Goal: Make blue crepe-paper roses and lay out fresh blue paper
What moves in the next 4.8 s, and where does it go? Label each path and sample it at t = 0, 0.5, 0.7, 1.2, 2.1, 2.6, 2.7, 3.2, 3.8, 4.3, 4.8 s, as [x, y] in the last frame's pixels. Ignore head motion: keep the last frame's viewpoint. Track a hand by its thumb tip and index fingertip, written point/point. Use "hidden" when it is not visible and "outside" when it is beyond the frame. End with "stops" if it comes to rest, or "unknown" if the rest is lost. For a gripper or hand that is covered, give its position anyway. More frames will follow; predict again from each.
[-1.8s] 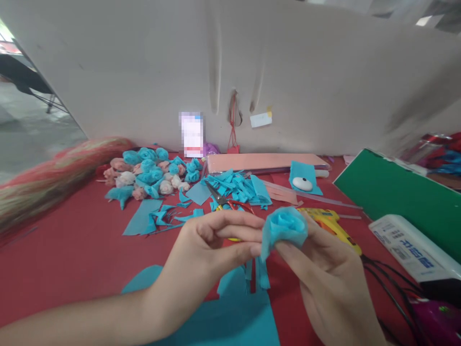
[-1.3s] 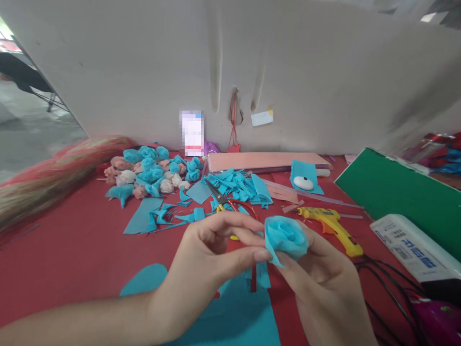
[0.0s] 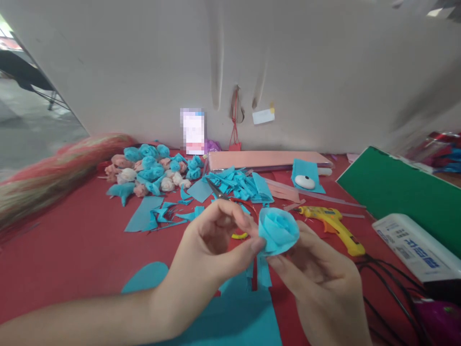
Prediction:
blue crepe-paper rose: [278, 231] [279, 232] [280, 233] [287, 238] [293, 244] [286, 239] [283, 237] [278, 234] [280, 263] [276, 256] [270, 233]
left hand: [263, 236]/[248, 232] [266, 242]/[246, 238] [266, 244]/[246, 240] [268, 254]/[256, 252] [275, 251]/[276, 248] [272, 259]/[276, 257] [271, 256]/[273, 256] [268, 250]/[267, 233] [263, 256]/[273, 265] [260, 249]/[265, 258] [270, 249]/[265, 248]
right hand: [260, 251]/[264, 237] [270, 247]/[271, 246] [268, 250]/[271, 248] [270, 252]/[276, 247] [267, 255]/[280, 244] [269, 253]/[277, 245] [270, 253]/[280, 239] [270, 253]/[271, 246] [271, 252]/[272, 247] [271, 254]/[271, 253] [270, 251]/[273, 242]

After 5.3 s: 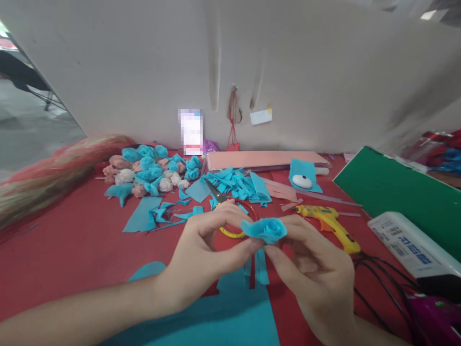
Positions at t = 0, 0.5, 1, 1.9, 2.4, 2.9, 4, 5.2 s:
blue crepe-paper rose: [266, 231] [273, 260] [274, 261] [276, 241] [282, 264] [284, 269] [280, 257] [270, 275]
left hand: [262, 241]/[260, 242] [271, 273]/[279, 245] [266, 273]/[273, 260] [265, 252]/[258, 242] [268, 259]/[268, 261] [265, 255]/[265, 264] [266, 252]/[266, 247] [254, 264]/[261, 259]
right hand: [263, 247]/[264, 240] [264, 263]/[265, 257] [265, 270]/[266, 263] [261, 257]/[265, 253] [270, 263]/[274, 257] [269, 262]/[272, 257] [272, 265]/[272, 253] [255, 262]/[259, 248]

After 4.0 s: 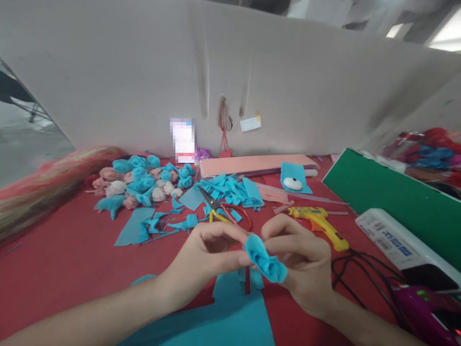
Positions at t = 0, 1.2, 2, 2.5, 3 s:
blue crepe-paper rose: [266, 259] [257, 278] [240, 230] [259, 266] [258, 263]
left hand: [254, 256]/[254, 251] [243, 268]/[248, 263] [231, 232]/[230, 230] [252, 263]/[254, 261] [251, 258]/[252, 259]
right hand: [259, 268]/[257, 257] [245, 266]/[247, 253] [224, 252]/[229, 213] [223, 268]/[234, 216] [228, 264]/[229, 220]

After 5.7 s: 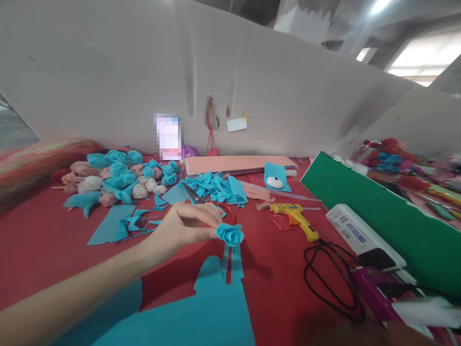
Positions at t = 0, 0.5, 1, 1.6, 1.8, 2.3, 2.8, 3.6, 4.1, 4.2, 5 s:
blue crepe-paper rose: [230, 235] [231, 232] [230, 240] [232, 247] [232, 246] [241, 224] [246, 228] [245, 225] [223, 246] [224, 241] [227, 238]
left hand: [219, 236]/[221, 234] [221, 234]/[221, 233] [219, 242]/[222, 237] [221, 245]/[228, 241] [220, 243]/[225, 241] [229, 236]/[231, 232] [232, 240]/[231, 239] [232, 236]/[232, 238] [220, 215]/[244, 213] [223, 215]/[246, 214] [225, 210]/[246, 214]

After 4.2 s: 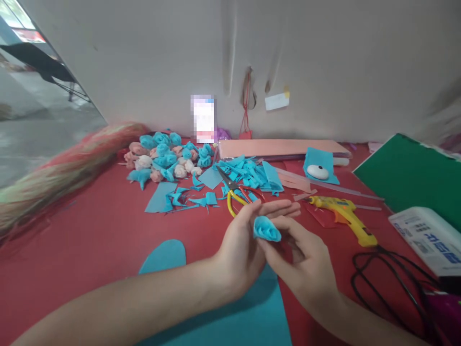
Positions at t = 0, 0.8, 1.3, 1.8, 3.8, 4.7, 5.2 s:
blue crepe-paper rose: [266, 229] [270, 227] [260, 236] [253, 239] [248, 228] [253, 240] [252, 238]
left hand: [263, 202]/[293, 204] [267, 196]/[294, 204] [254, 234]/[269, 214] [255, 243]/[270, 225] [250, 229]/[257, 222] [251, 245]/[267, 234] [255, 238]/[264, 235]
right hand: [260, 240]/[259, 236] [264, 239]/[261, 236] [253, 254]/[249, 252] [256, 256]/[259, 254] [286, 244]/[278, 231] [259, 239]/[259, 240] [258, 243]/[261, 244]

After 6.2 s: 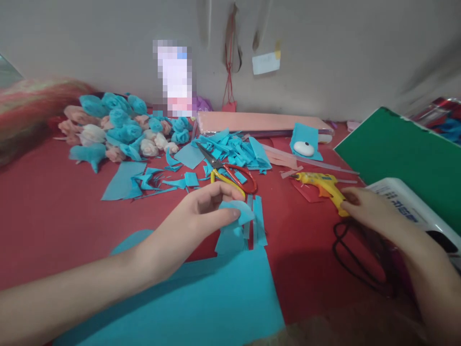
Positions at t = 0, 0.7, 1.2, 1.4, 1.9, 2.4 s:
blue crepe-paper rose: [238, 212] [237, 209] [228, 199] [229, 200] [240, 207] [243, 215]
yellow hot glue gun: [326, 186] [348, 174] [343, 194] [331, 197] [298, 164] [272, 163]
left hand: [242, 208]/[241, 205] [241, 202]/[242, 201] [233, 191]/[230, 191] [231, 192]/[229, 191] [244, 205]/[241, 202] [252, 213]/[249, 209]
right hand: [343, 198]/[340, 199] [343, 193]/[337, 186] [307, 219]/[330, 208] [295, 220]/[329, 218] [269, 220]/[295, 203] [252, 217]/[272, 193]

